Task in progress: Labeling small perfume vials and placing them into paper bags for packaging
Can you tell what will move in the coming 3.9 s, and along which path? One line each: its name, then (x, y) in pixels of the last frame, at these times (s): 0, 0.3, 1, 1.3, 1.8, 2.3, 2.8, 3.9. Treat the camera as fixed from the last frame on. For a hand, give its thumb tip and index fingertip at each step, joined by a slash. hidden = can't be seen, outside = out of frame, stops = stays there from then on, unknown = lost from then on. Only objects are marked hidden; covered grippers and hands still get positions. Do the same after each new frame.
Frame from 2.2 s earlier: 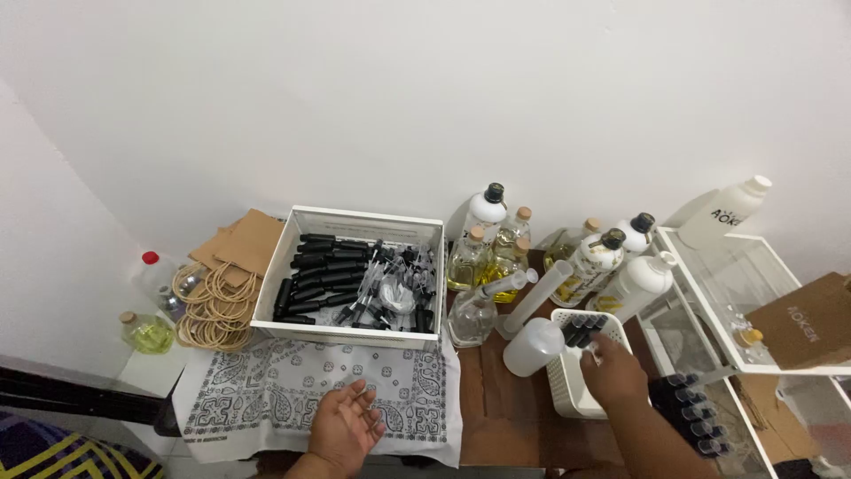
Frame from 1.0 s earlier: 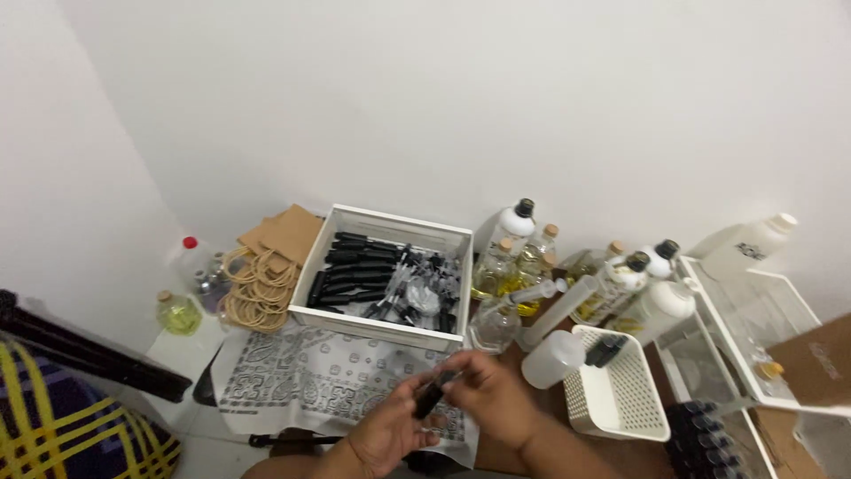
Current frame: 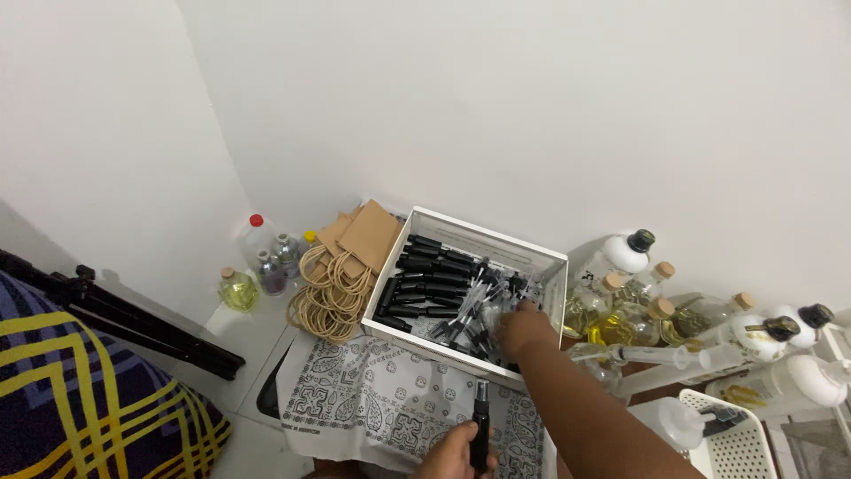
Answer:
small black spray vial: (480, 426) (480, 428) (480, 431) (479, 431) (478, 431) (473, 432) (478, 437) outside
small logo sticker label: hidden hidden hidden hidden hidden hidden (517, 314) outside
left hand: (471, 422)/(495, 433) (471, 425)/(494, 435) (472, 427)/(496, 439) (472, 427)/(493, 441) (471, 427)/(491, 441) (486, 430)/(484, 443) (508, 439)/(497, 455) outside
right hand: (502, 330)/(502, 332) (497, 325)/(503, 325) (508, 334)/(501, 329) (512, 331)/(510, 325) (501, 325)/(510, 331) (508, 329)/(509, 331) (522, 312)/(522, 316) outside

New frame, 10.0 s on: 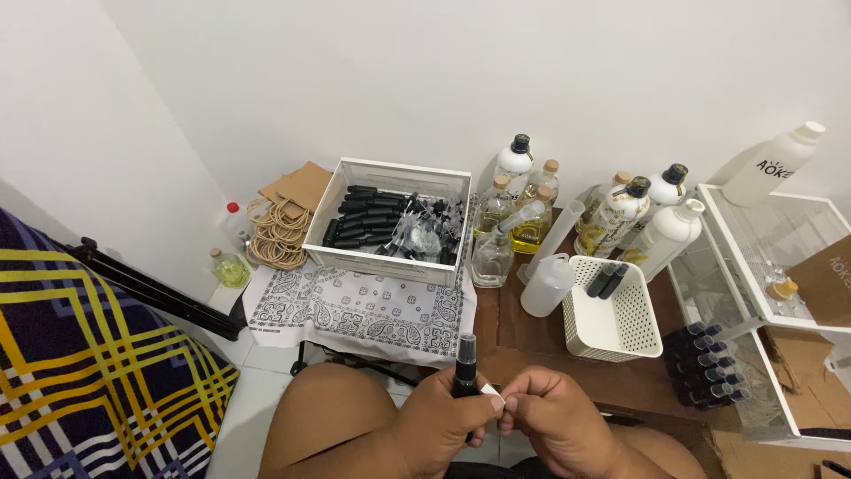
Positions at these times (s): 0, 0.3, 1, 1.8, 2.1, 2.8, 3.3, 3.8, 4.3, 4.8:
small black spray vial: (465, 371) (466, 372) (467, 372) (463, 371) (462, 371) (462, 356) (477, 321) (472, 289) (497, 289) (541, 294)
small logo sticker label: (491, 391) (490, 391) (491, 392) (489, 386) (489, 386) (492, 364) (511, 337) (519, 327) (554, 325) (546, 311)
left hand: (502, 400)/(491, 398) (501, 399)/(488, 396) (503, 400)/(492, 398) (499, 392)/(487, 389) (498, 391)/(489, 389) (498, 371)/(491, 363) (506, 328)/(504, 332) (493, 304)/(499, 314) (504, 292)/(500, 308) (532, 302)/(540, 280)
right hand: (503, 401)/(504, 406) (504, 400)/(506, 408) (504, 403)/(505, 409) (503, 387)/(507, 380) (502, 389)/(498, 384) (502, 377)/(499, 358) (515, 343)/(515, 342) (523, 335)/(527, 339) (557, 332)/(564, 335) (557, 314)/(556, 321)

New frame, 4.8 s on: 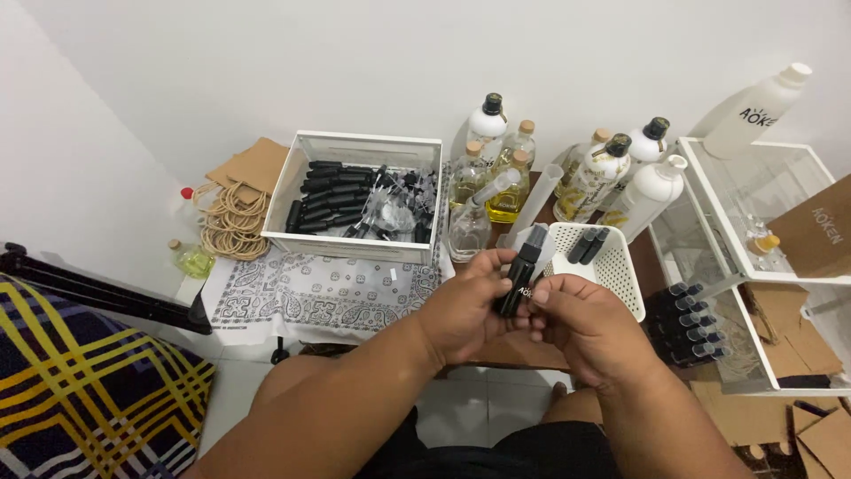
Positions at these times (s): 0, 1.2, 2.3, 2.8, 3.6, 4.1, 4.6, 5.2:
small logo sticker label: (525, 291) (529, 298) (525, 296) (524, 296) (527, 293) (518, 290) (519, 290) (498, 301)
left hand: (510, 282)/(518, 257) (516, 302)/(527, 268) (519, 293)/(522, 264) (519, 294)/(520, 265) (520, 291)/(521, 265) (514, 284)/(515, 263) (516, 282)/(519, 261) (509, 315)/(518, 281)
right hand: (538, 293)/(537, 301) (538, 298)/(543, 304) (535, 292)/(538, 300) (535, 294)/(536, 300) (537, 291)/(536, 297) (528, 291)/(531, 299) (523, 293)/(538, 301) (530, 287)/(527, 267)

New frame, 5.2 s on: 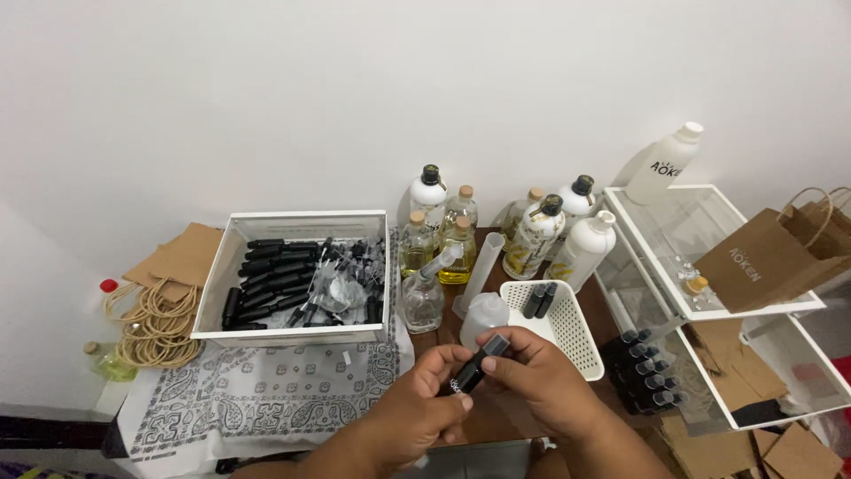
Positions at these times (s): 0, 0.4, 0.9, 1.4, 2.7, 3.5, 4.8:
small black spray vial: (472, 369) (469, 369) (582, 309) (643, 293) (620, 320) (618, 319) hidden
small black spray vial: (533, 301) (533, 301) (533, 301) (533, 301) (533, 301) (533, 301) (562, 282)
left hand: (469, 402)/(473, 361) (464, 397)/(467, 359) (378, 353)/(406, 353) (341, 361)/(371, 356) (341, 357)/(370, 354) (340, 356)/(370, 354) (336, 359)/(363, 349)
right hand: (486, 364)/(481, 342) (485, 359)/(481, 348) (598, 304)/(596, 282) (644, 288)/(654, 283) (630, 314)/(636, 312) (626, 311)/(635, 308) (567, 282)/(579, 277)

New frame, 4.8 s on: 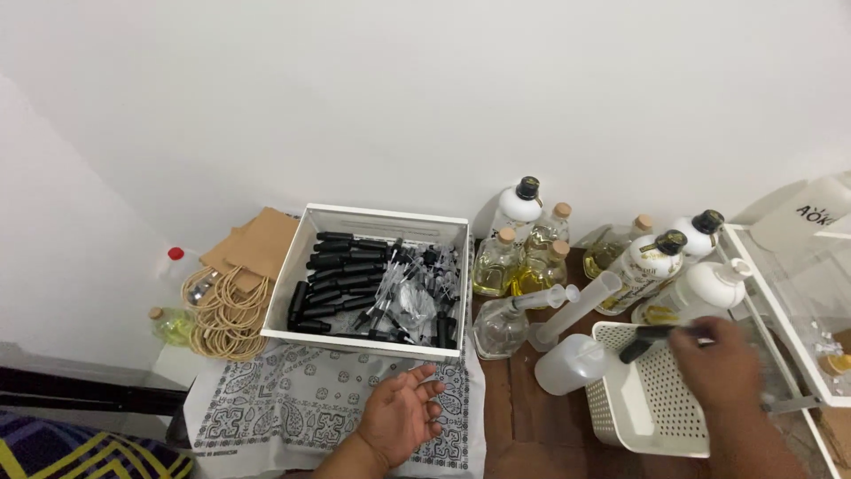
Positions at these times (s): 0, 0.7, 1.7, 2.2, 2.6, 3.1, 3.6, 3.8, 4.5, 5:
small black spray vial: (668, 333) (432, 378) (384, 369) (379, 369) (378, 366) (383, 371) (414, 407) (425, 407) (466, 442) (441, 431)
small logo sticker label: hidden hidden hidden hidden hidden (451, 348) (442, 400) (456, 412) (495, 443) (476, 432)
left hand: (405, 379)/(432, 370) (428, 402)/(431, 377) (376, 376)/(393, 370) (373, 369)/(393, 370) (380, 360)/(385, 367) (405, 372)/(398, 371) (439, 405)/(433, 400) (455, 418)/(446, 408) (490, 437)/(491, 440) (471, 436)/(466, 425)
right hand: (675, 334)/(689, 329) (435, 370)/(437, 351) (421, 307)/(427, 304) (431, 308)/(421, 298) (423, 306)/(425, 309) (454, 343)/(450, 337) (447, 399)/(443, 398) (461, 418)/(456, 410) (504, 443)/(499, 430) (484, 439)/(479, 438)

